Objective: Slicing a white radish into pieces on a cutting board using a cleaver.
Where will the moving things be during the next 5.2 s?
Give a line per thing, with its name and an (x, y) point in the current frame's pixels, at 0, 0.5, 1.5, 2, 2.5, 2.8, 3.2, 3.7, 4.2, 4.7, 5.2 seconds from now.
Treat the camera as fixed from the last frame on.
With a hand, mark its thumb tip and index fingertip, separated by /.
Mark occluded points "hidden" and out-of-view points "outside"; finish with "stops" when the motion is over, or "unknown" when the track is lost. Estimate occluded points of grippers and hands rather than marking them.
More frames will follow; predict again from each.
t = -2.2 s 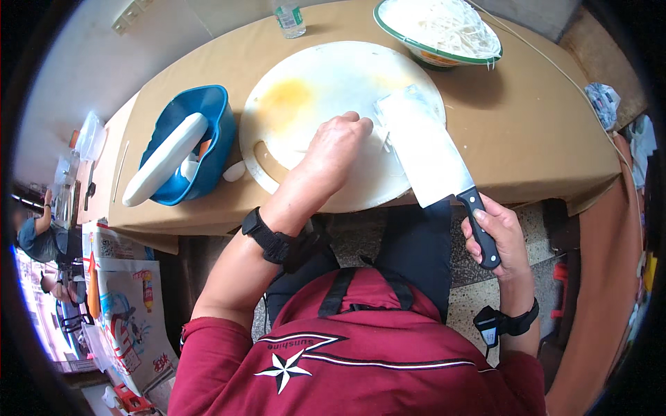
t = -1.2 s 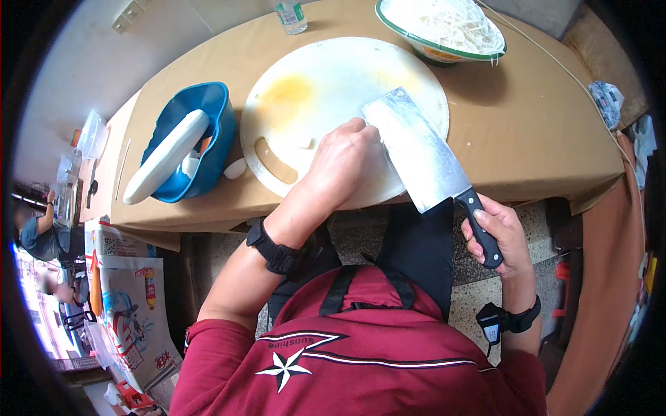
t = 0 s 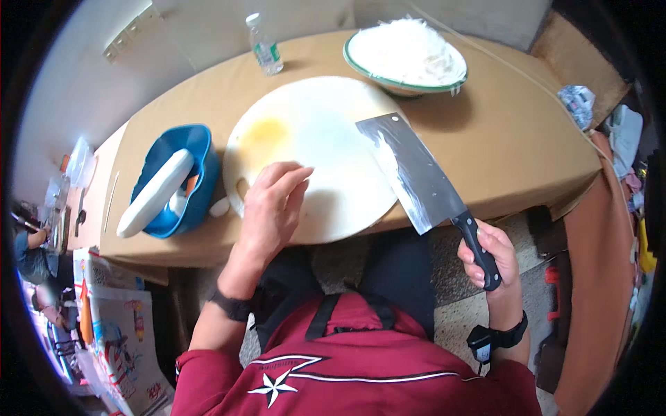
steel cleaver with black handle: (420, 184) (463, 102) (473, 89) (484, 86) (468, 100) (418, 74) (433, 99) (498, 127) (523, 131) (405, 179) (385, 171)
small bunch of white radish shreds: (387, 159) (431, 55) hidden hidden hidden hidden hidden hidden hidden hidden hidden
left hand: (303, 185)/(308, 172) (428, 146)/(442, 80) (437, 71)/(427, 30) (410, 51)/(418, 33) (423, 62)/(442, 43) (458, 140)/(464, 92) (415, 77)/(407, 44) (396, 35)/(400, 31) (376, 51)/(392, 31) (285, 192)/(286, 179) (324, 214)/(333, 193)
right hand: (481, 228)/(458, 221) (500, 154)/(480, 140) (504, 145)/(488, 126) (500, 171)/(512, 135) (498, 172)/(496, 139) (474, 152)/(469, 119) (477, 160)/(475, 125) (515, 208)/(533, 174) (511, 223)/(519, 187) (443, 251)/(440, 218) (434, 244)/(429, 208)

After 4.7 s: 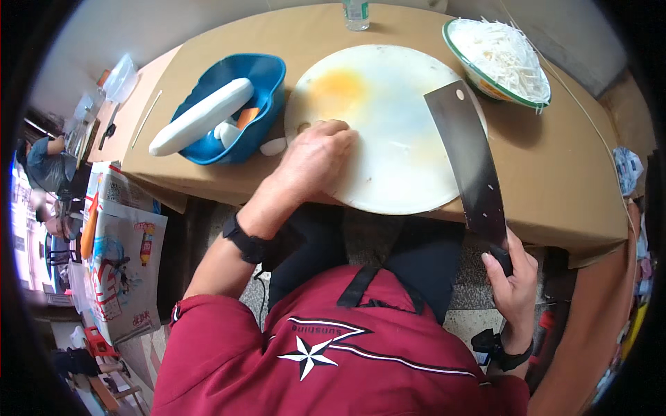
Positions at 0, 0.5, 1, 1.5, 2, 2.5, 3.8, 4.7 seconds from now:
steel cleaver with black handle: (473, 175) (461, 160) (424, 175) (421, 177) (411, 191) (401, 185) (374, 161) (386, 174)
left hand: (347, 148)/(352, 135) (384, 183)/(401, 165) (382, 191)/(395, 174) (391, 190)/(400, 175) (384, 200)/(395, 179) (382, 202)/(392, 183) (382, 201)/(393, 179) (383, 197)/(395, 181)
right hand: (487, 258)/(494, 225) (486, 249)/(494, 212) (457, 258)/(460, 220) (453, 268)/(457, 220) (448, 273)/(449, 230) (445, 258)/(446, 226) (417, 229)/(416, 195) (435, 246)/(434, 219)

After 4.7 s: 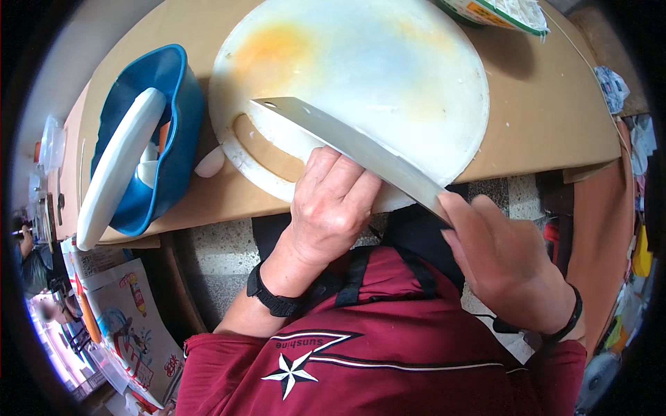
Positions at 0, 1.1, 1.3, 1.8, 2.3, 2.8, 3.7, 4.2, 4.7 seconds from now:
steel cleaver with black handle: (369, 156) (374, 160) (346, 140) (369, 151) (375, 160) (338, 127) (368, 150) (368, 116) (385, 142)
right hand: (458, 239)/(450, 207) (461, 241)/(453, 203) (438, 221)/(425, 182) (461, 236)/(453, 203) (464, 251)/(456, 210) (434, 206)/(424, 174) (462, 245)/(453, 204) (437, 193)/(432, 162) (470, 231)/(463, 198)

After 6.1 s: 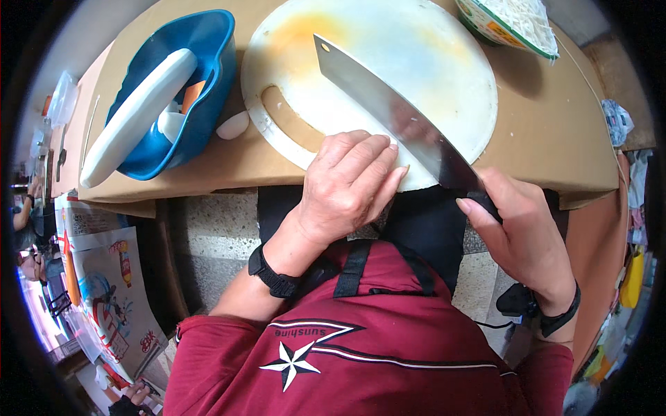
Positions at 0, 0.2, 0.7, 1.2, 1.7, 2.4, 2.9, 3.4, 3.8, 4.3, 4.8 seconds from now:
steel cleaver with black handle: (406, 123) (403, 125) (376, 113) (389, 121) (376, 103) (385, 122) (374, 95) (438, 96) (441, 115) (438, 116) (415, 94)
small white radish piece: (395, 145) (395, 144) (393, 145) (394, 145) (394, 146) (393, 146) (394, 146) (406, 146) (431, 151) stops
right hand: (466, 206)/(466, 173) (466, 208)/(466, 174) (441, 183)/(441, 164) (452, 201)/(457, 175) (434, 176)/(434, 153) (447, 205)/(454, 177) (430, 166)/(433, 143) (485, 174)/(488, 157) (489, 197)/(492, 173) (485, 196)/(491, 175) (464, 161)/(469, 149)

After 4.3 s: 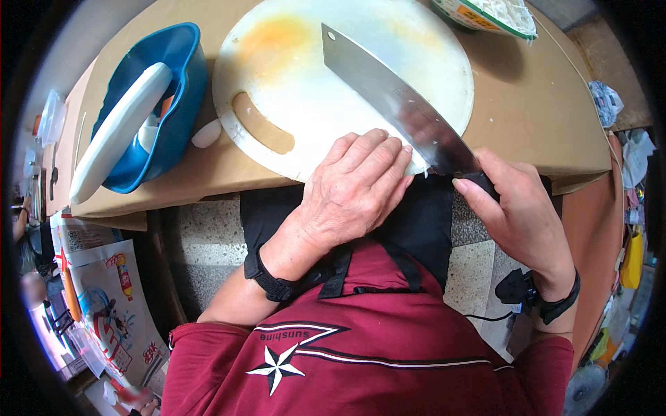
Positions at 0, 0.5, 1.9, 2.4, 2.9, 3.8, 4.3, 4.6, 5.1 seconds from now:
steel cleaver with black handle: (406, 107) (380, 87) (391, 87) (390, 111) (379, 116) (369, 109) (358, 112) (350, 75) (354, 100)
small white radish piece: (406, 144) (406, 144) (393, 138) (382, 137) (381, 136) (380, 138) (379, 137) (379, 136) hidden
left hand: (399, 177)/(409, 150) (396, 174)/(408, 150) (389, 175)/(399, 157) (375, 166)/(381, 141) (375, 164)/(381, 140) (375, 163)/(376, 142) (374, 161)/(378, 140) (372, 162)/(377, 141) (336, 158)/(349, 144)
right hand: (461, 186)/(466, 164) (436, 151)/(442, 139) (454, 168)/(454, 146) (461, 191)/(459, 161) (449, 190)/(449, 169) (438, 183)/(448, 163) (425, 179)/(426, 155) (407, 138)/(422, 126) (437, 172)/(437, 147)

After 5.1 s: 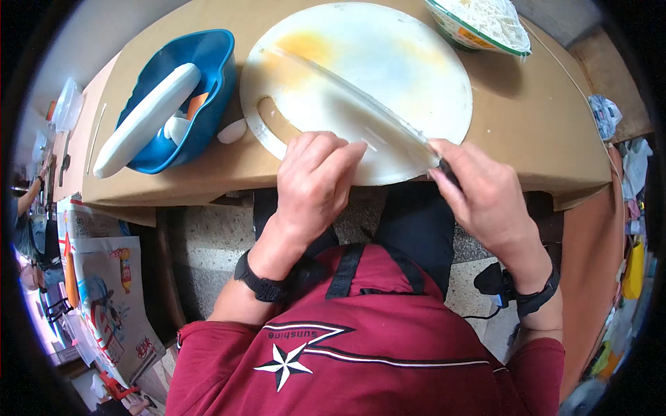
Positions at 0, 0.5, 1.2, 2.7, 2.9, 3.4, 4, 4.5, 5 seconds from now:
steel cleaver with black handle: (366, 109) (367, 142) (360, 152) (381, 180) (401, 177) (488, 163) (487, 163) (488, 167) (487, 171)
left hand: (348, 161)/(360, 148) (400, 224)/(398, 158) (422, 230)/(425, 149) (367, 232)/(355, 145) (329, 152)/(319, 89) (365, 151)/(374, 111) (364, 136)/(373, 125) (373, 126)/(385, 111) (373, 144)/(392, 120)
right hand: (437, 174)/(437, 151) (444, 193)/(439, 166) (439, 199)/(434, 174) (455, 216)/(447, 191) (481, 220)/(475, 196) (512, 214)/(504, 194) (506, 229)/(503, 199) (508, 240)/(508, 208) (507, 244)/(510, 210)

